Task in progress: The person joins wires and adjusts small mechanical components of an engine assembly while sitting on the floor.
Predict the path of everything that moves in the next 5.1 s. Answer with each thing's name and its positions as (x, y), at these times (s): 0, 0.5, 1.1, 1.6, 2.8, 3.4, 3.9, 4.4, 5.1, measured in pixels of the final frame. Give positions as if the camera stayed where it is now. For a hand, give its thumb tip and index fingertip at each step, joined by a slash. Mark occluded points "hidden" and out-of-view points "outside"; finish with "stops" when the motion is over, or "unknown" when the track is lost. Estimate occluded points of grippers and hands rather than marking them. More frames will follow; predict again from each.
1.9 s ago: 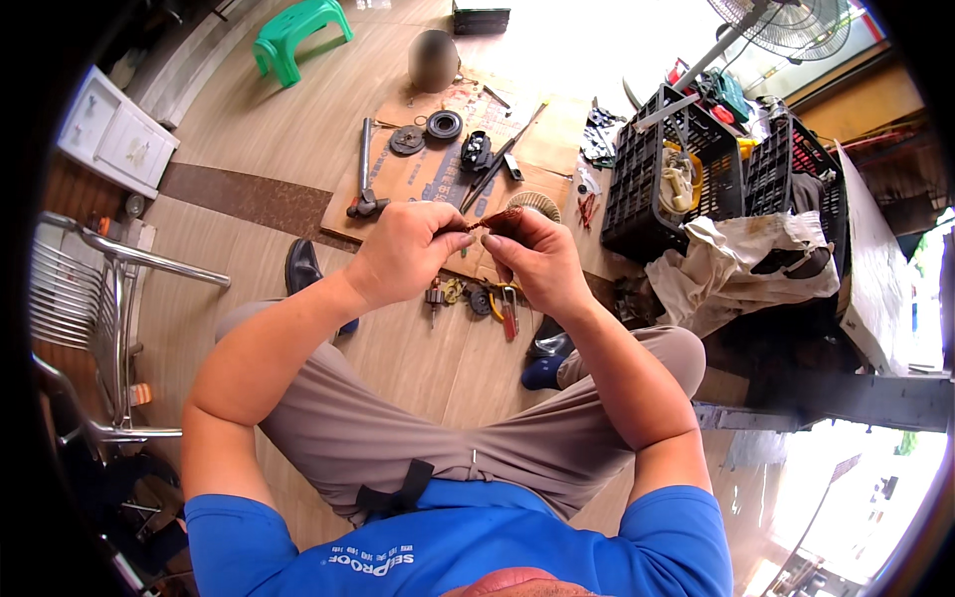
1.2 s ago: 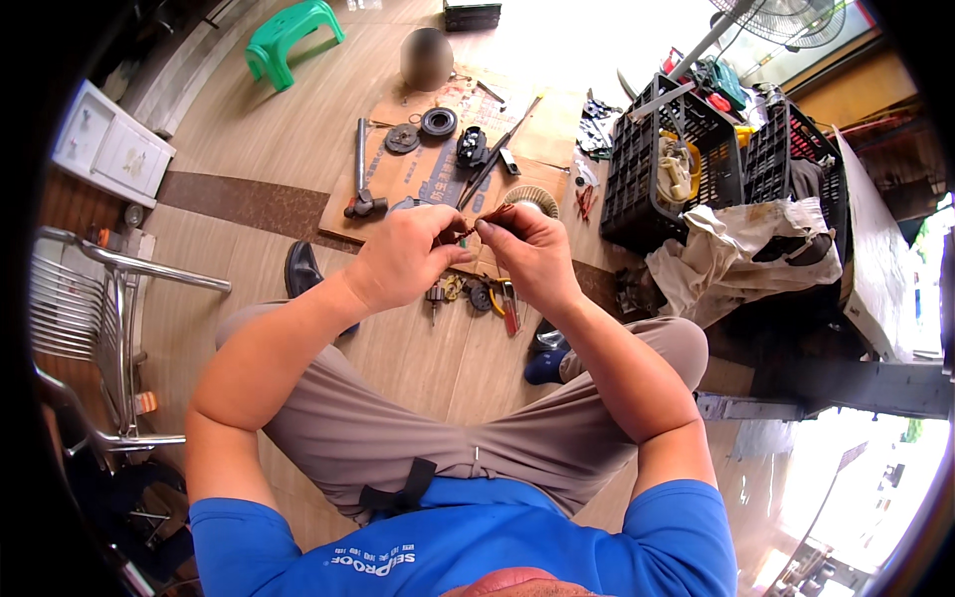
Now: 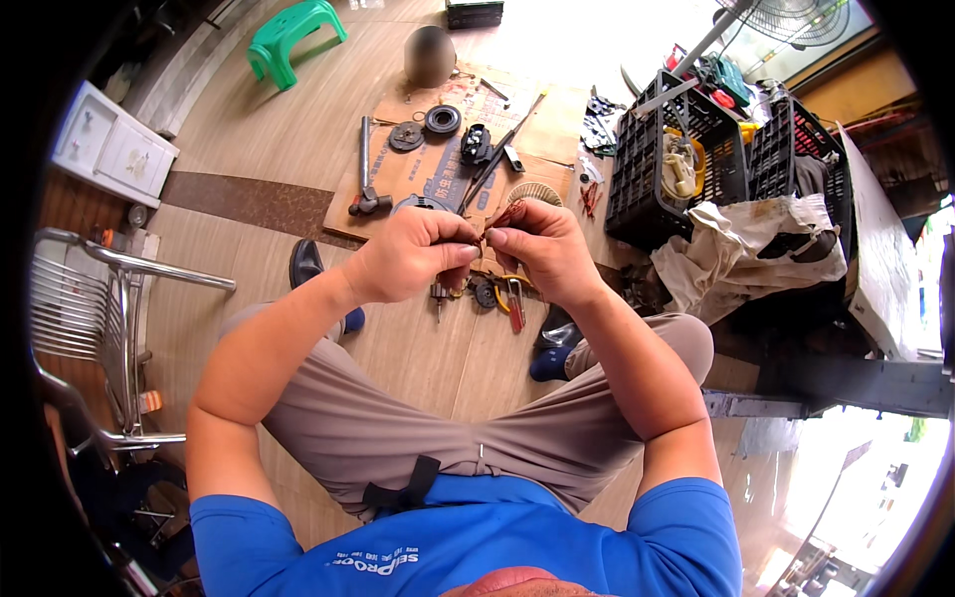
twisted copper wire bundle: (485, 234) (475, 224) (475, 228) (482, 230) (490, 231) (489, 227) (490, 229) (477, 217) (478, 217)
left hand: (470, 250)/(473, 253) (465, 242)/(462, 231) (467, 245)/(467, 239) (466, 247)/(466, 241) (475, 247)/(479, 254) (470, 244)/(473, 252) (476, 245)/(481, 254) (451, 228)/(451, 225) (464, 236)/(461, 222)
right hand: (492, 233)/(488, 226) (483, 231)/(476, 226) (484, 228)/(477, 228) (497, 223)/(479, 209) (501, 218)/(493, 219) (502, 213)/(492, 215) (502, 208)/(493, 216) (487, 223)/(472, 217) (486, 219)/(479, 220)

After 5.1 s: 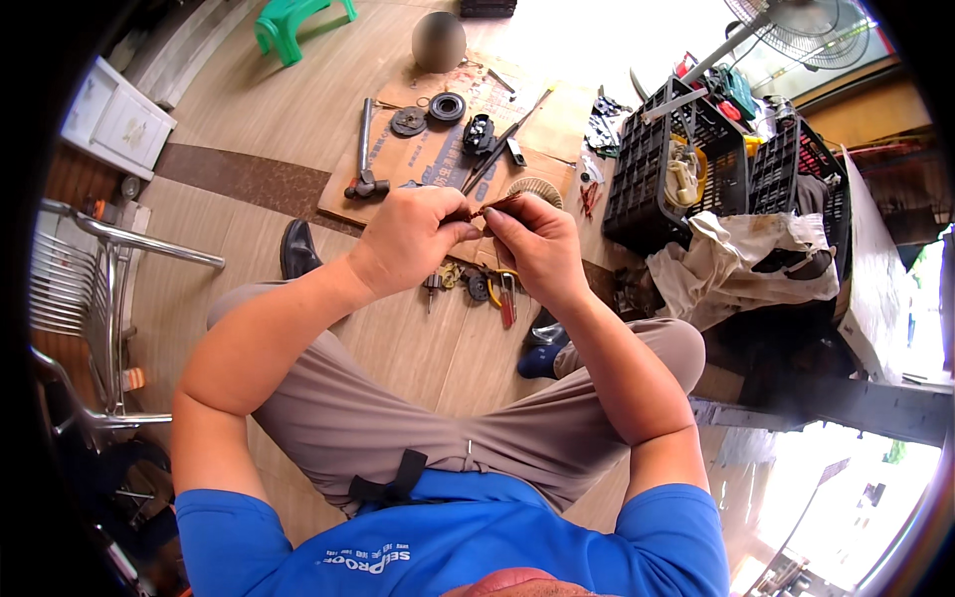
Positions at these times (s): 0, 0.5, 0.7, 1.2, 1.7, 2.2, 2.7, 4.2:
left hand: (467, 228)/(465, 214) (479, 243)/(475, 255) (478, 236)/(470, 229) (476, 247)/(477, 250) (470, 246)/(463, 231) (471, 246)/(470, 246) (472, 233)/(466, 235) (468, 225)/(470, 216)

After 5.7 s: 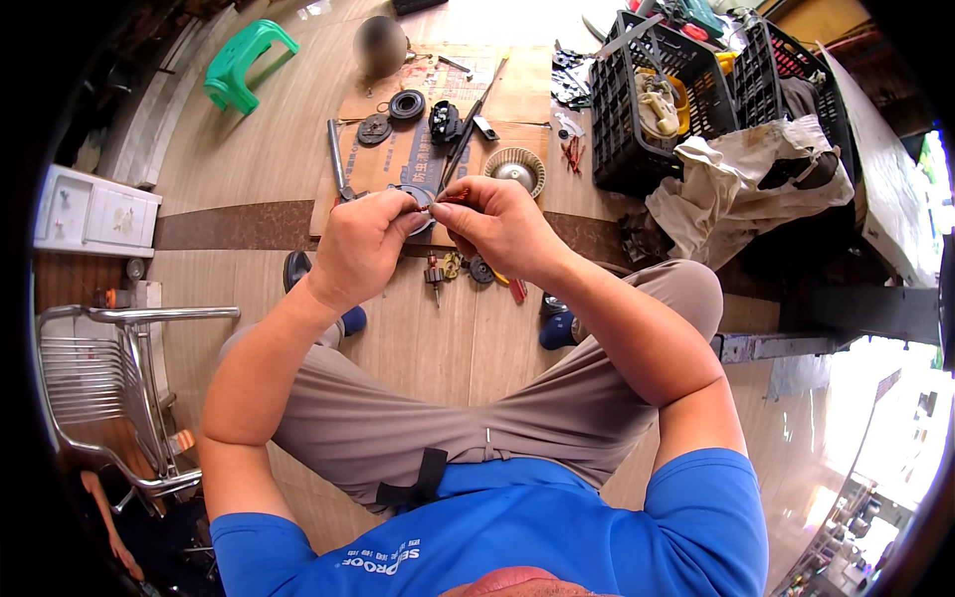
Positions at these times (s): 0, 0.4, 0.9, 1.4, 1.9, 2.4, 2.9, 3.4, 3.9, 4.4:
twisted copper wire bundle: (430, 207) (430, 218) (435, 213) (436, 208) (433, 222) (434, 218) (434, 208) (435, 228) (433, 211) (434, 219)
left hand: (418, 217)/(418, 208) (427, 235)/(434, 248) (422, 232)/(424, 229) (425, 222)/(428, 211) (429, 242)/(439, 242) (422, 236)/(426, 236) (421, 219)/(425, 206) (421, 239)/(432, 246) (416, 223)/(419, 213) (423, 231)/(428, 235)
right hand: (437, 210)/(436, 219) (438, 217)/(436, 217) (444, 210)/(442, 216) (443, 204)/(444, 204) (440, 212)/(440, 214) (440, 223)/(439, 220) (442, 208)/(447, 209) (445, 228)/(447, 220) (440, 218)/(440, 217) (440, 229)/(444, 229)

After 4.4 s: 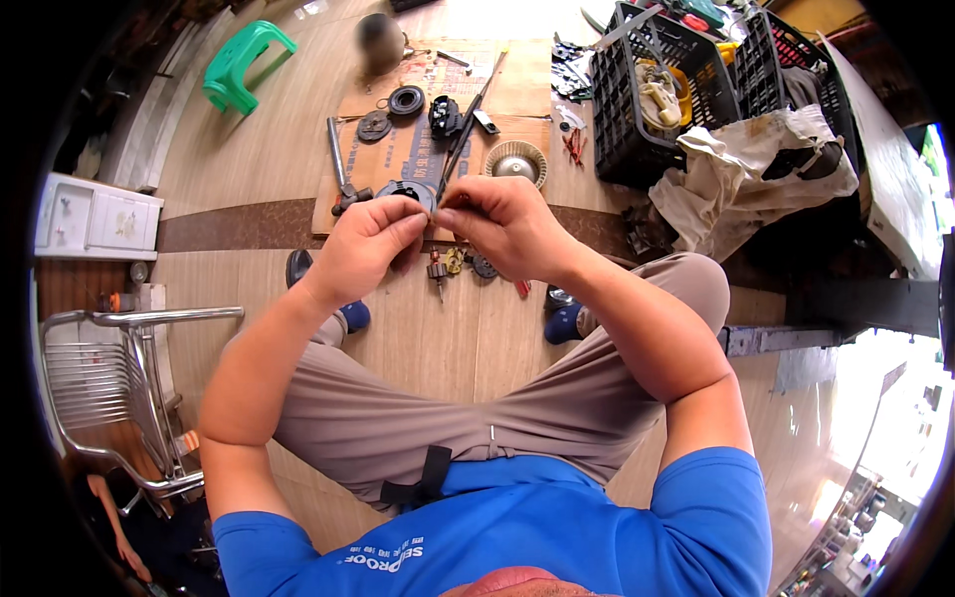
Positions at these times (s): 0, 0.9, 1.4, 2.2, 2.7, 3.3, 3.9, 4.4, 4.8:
twisted copper wire bundle: (433, 213) (437, 211) (435, 216) (436, 210) (439, 208) (437, 217) (436, 233) (436, 211) (434, 246)
left hand: (422, 226)/(428, 231) (429, 225)/(428, 216) (414, 231)/(421, 239) (419, 224)/(420, 220) (426, 227)/(423, 210) (431, 238)/(436, 247) (421, 245)/(424, 249) (425, 228)/(425, 224) (423, 267)/(432, 283)
right hand: (439, 224)/(444, 224) (441, 205)/(445, 208) (445, 216)/(444, 213) (442, 214)/(445, 213) (447, 212)/(450, 209) (451, 225)/(448, 223) (446, 227)/(444, 223) (448, 209)/(446, 209) (447, 244)/(442, 238)

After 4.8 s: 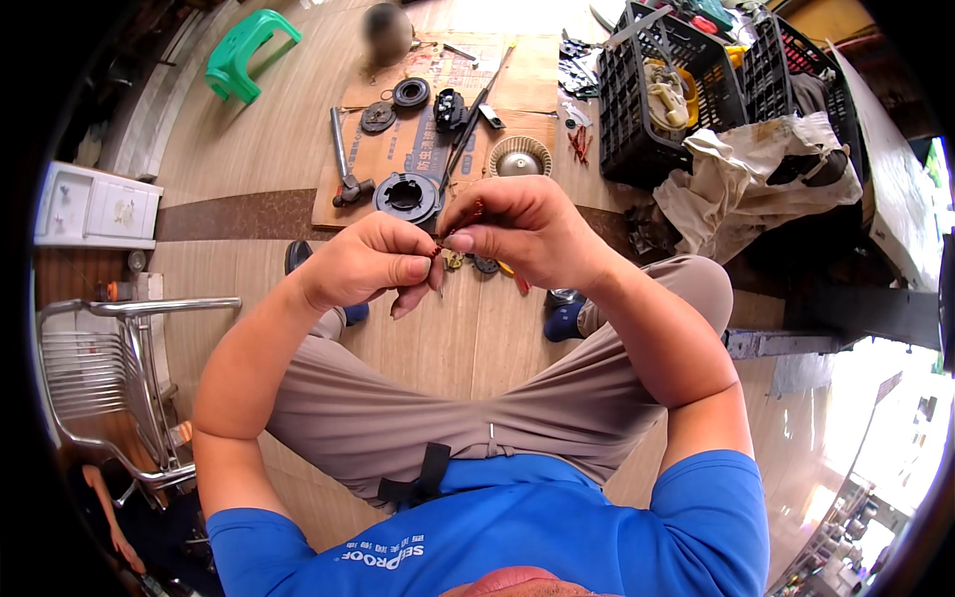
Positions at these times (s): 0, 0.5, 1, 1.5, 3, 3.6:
twisted copper wire bundle: (440, 242) (443, 202) (448, 215) (450, 205) (446, 193) (448, 200)
left hand: (428, 263)/(436, 279) (424, 220)/(424, 202) (442, 251)/(446, 260) (430, 228)/(427, 211) (425, 218)/(424, 198) (438, 232)/(438, 226)
right hand: (454, 239)/(449, 233) (455, 203)/(450, 201) (459, 219)/(460, 212) (463, 208)/(460, 203) (456, 196)/(451, 196) (460, 199)/(458, 197)

